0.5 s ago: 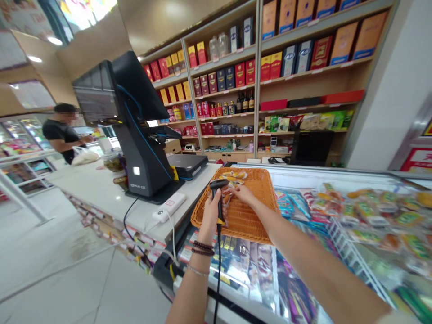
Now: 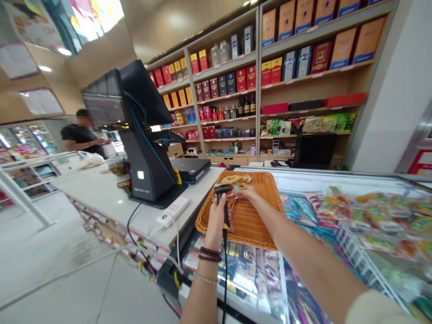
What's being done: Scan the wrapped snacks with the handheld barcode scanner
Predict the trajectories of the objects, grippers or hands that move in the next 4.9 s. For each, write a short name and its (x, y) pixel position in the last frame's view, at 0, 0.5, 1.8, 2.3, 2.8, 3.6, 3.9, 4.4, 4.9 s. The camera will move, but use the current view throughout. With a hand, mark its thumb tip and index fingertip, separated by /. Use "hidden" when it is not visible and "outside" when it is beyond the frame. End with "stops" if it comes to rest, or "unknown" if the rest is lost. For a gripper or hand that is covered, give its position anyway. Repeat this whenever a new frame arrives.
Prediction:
black handheld barcode scanner: (223, 193) hidden (357, 209) (272, 191) (220, 193) (268, 196) (285, 200) (303, 200) (314, 206)
small wrapped snack with green label: hidden (259, 189) (372, 199) hidden hidden hidden hidden hidden hidden
small clear-wrapped snack: hidden hidden hidden hidden (231, 185) (281, 194) (297, 195) (312, 197) (322, 199)

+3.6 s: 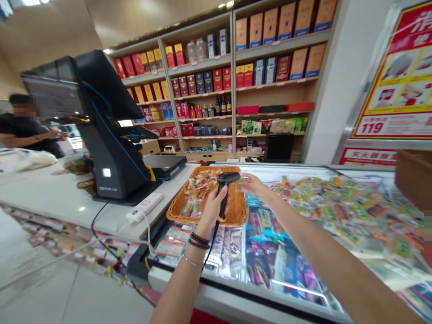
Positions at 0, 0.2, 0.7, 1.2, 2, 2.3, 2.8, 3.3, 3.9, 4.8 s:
black handheld barcode scanner: (226, 183) (238, 184) (249, 184) (256, 187) (261, 190) (262, 188) (183, 181) (187, 185) (222, 185) (269, 195)
small clear-wrapped snack: (242, 183) (253, 183) (264, 184) (270, 185) (276, 185) hidden hidden hidden hidden hidden
small clear-wrapped snack: hidden hidden hidden hidden hidden hidden hidden (207, 182) (241, 186) (282, 176)
left hand: (231, 185)/(227, 194) (246, 187)/(240, 195) (256, 187)/(249, 197) (262, 191)/(255, 200) (269, 194)/(259, 203) (269, 189)/(263, 199) (187, 176)/(189, 188) (189, 180)/(191, 194) (226, 184)/(225, 195) (278, 202)/(265, 211)
right hand: (234, 185)/(237, 177) (245, 185)/(248, 178) (256, 186)/(258, 177) (258, 184)/(263, 177) (266, 188)/(269, 180) (281, 185)/(278, 175) (213, 181)/(204, 177) (210, 188)/(207, 186) (238, 186)/(238, 180) (272, 172)/(275, 167)

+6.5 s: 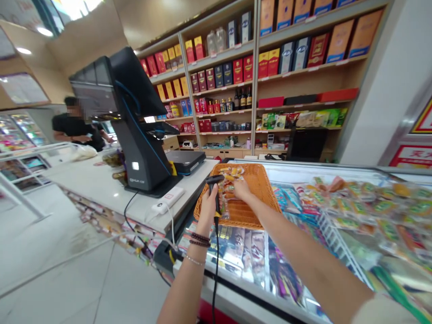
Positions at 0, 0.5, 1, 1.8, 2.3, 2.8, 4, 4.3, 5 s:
black handheld barcode scanner: (215, 184) (234, 185) (292, 189) (303, 195) (304, 195) (309, 197) (217, 178) (205, 184) (210, 183)
small wrapped snack with yellow-green label: hidden (258, 179) (277, 179) (313, 181) (317, 181) (321, 182) hidden hidden hidden
small wrapped yellowish snack: hidden hidden hidden hidden hidden hidden hidden (217, 185) (237, 180)
left hand: (217, 180)/(218, 196) (242, 180)/(236, 193) (305, 194)/(288, 204) (317, 201)/(297, 210) (315, 203)/(296, 212) (323, 207)/(300, 214) (221, 175)/(220, 187) (207, 180)/(209, 193) (214, 180)/(214, 192)

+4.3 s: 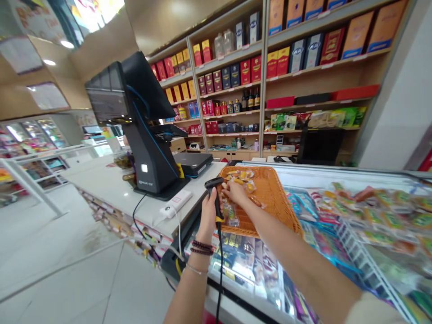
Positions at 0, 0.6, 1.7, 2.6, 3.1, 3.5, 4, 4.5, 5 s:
black handheld barcode scanner: (214, 188) (219, 188) (319, 206) (355, 196) (336, 183) (242, 182) (244, 190) (304, 195) (330, 205)
small wrapped yellowish snack: (225, 188) (246, 184) (329, 205) (392, 196) hidden hidden hidden hidden hidden
small wrapped reddish snack: hidden hidden hidden hidden hidden hidden (261, 193) (328, 191) (345, 192)
left hand: (215, 184)/(217, 198) (224, 184)/(223, 197) (338, 213)/(316, 220) (385, 203)/(351, 213) (360, 183)/(337, 195) (248, 179)/(244, 191) (251, 183)/(248, 196) (320, 198)/(303, 205) (349, 210)/(330, 218)
right hand: (224, 191)/(225, 191) (237, 186)/(243, 184) (320, 203)/(316, 193) (382, 191)/(385, 186) (407, 176)/(408, 171) (261, 188)/(259, 181) (256, 193)/(254, 194) (323, 189)/(326, 184) (337, 188)/(341, 186)

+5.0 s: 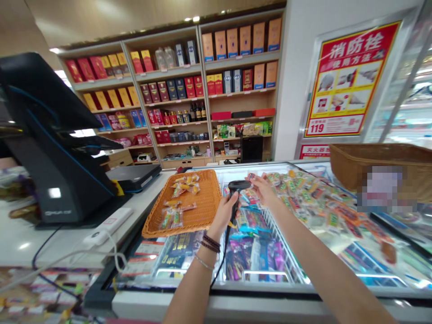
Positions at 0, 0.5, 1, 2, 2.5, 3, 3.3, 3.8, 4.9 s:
black handheld barcode scanner: (236, 190) (237, 191) (238, 191) (245, 176) (211, 185) (180, 193) (205, 188) (229, 186) (264, 172)
small wrapped orange-red snack: hidden hidden hidden (190, 204) (178, 195) (198, 192) (226, 187) (246, 186) (291, 169)
left hand: (241, 190)/(240, 199) (241, 192)/(237, 202) (242, 193)/(238, 205) (251, 171)/(249, 184) unknown
right hand: (247, 178)/(250, 176) (247, 178)/(249, 177) (250, 177)/(253, 174) (279, 163)/(278, 157) (187, 204)/(183, 200) (196, 192)/(201, 191) (225, 184)/(228, 179) (239, 183)/(242, 181) (285, 168)/(285, 165)

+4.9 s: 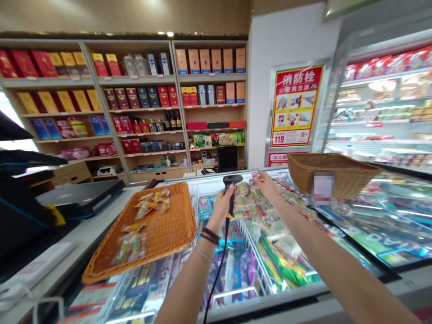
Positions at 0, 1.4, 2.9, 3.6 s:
black handheld barcode scanner: (232, 184) hidden (183, 210) (208, 188)
small wrapped yellow snack: hidden (162, 204) (210, 191) (233, 179)
right hand: (253, 178)/(253, 174) (163, 207)/(161, 209) (205, 182)/(206, 185) (231, 170)/(234, 172)

